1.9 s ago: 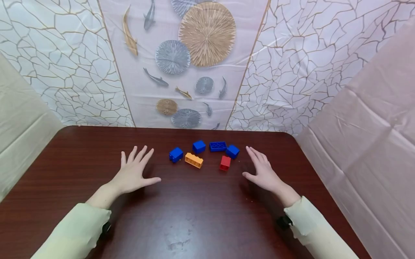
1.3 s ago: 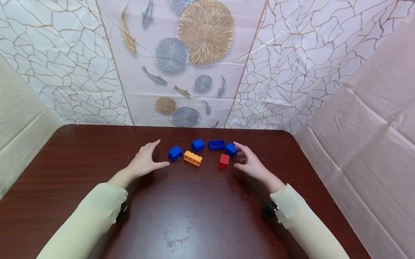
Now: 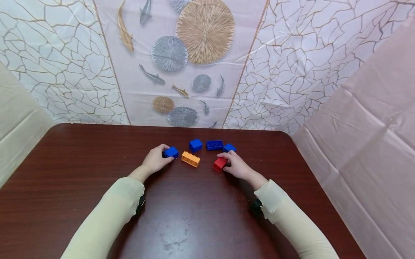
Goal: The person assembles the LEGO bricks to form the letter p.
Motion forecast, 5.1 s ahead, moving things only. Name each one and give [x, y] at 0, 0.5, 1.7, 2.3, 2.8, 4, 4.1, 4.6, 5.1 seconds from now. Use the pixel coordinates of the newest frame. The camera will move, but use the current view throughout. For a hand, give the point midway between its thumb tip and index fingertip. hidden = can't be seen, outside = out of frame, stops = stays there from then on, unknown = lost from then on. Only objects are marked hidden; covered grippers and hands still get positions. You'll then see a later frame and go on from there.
blue square LEGO brick: [171, 153] [169, 153] [174, 166] [183, 181] [184, 183] [183, 182] [183, 182] [185, 182] [187, 182]
red square LEGO brick: [220, 164] [219, 164] [220, 165] [220, 165] [219, 165] [221, 160] [221, 160] [217, 158] [208, 160]
left hand: [176, 153] [174, 152] [184, 166] [193, 182] stops
right hand: [224, 162] [224, 164] [225, 165] [224, 165] [225, 165] [221, 159] [221, 159] [218, 157] [210, 160]

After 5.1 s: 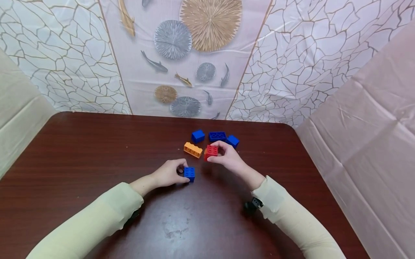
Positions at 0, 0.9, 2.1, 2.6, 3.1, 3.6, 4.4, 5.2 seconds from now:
red square LEGO brick: [211, 153] [199, 159] [196, 164] [194, 166] stops
right hand: [213, 152] [201, 159] [197, 163] [196, 165] [196, 165] [195, 166] [193, 165] [198, 166]

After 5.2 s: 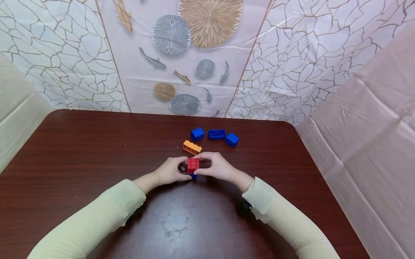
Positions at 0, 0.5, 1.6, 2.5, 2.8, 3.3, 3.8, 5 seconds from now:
long orange LEGO brick: [192, 147] [192, 147] [192, 147] [191, 149] [194, 149] [201, 147] [208, 148] [202, 154]
right hand: [197, 165] [199, 167] [209, 144] [200, 150] [202, 149] [208, 145] [212, 147] [207, 154]

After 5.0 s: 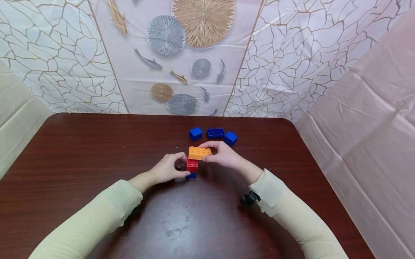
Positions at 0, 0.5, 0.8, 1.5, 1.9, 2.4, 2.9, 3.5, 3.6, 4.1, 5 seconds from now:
right hand: [205, 153] [203, 157] [203, 159] [198, 160] [198, 161] [193, 159] [194, 159] [203, 159] [203, 159] [203, 159] [210, 150]

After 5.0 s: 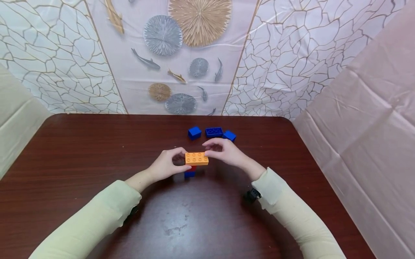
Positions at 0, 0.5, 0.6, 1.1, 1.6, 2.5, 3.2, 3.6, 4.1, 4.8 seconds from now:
blue square LEGO brick: [230, 136] [230, 136] [230, 136] [229, 136] [229, 136] [232, 134] [229, 131] [220, 132] [210, 136] [197, 146]
right hand: [208, 149] [227, 129] [230, 128] [232, 134] [233, 136] [237, 133] [232, 133] [225, 133] [214, 135] [202, 146]

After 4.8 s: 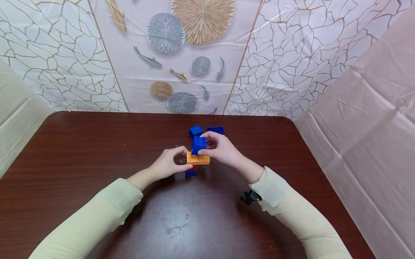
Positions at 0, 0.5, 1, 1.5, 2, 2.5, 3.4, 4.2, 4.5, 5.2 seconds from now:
blue square LEGO brick: [199, 145] [195, 149] [194, 150] stops
right hand: [203, 145] [199, 150] [198, 151] [198, 153] [193, 150] [193, 151] [197, 151] [198, 151] [198, 151] [208, 127]

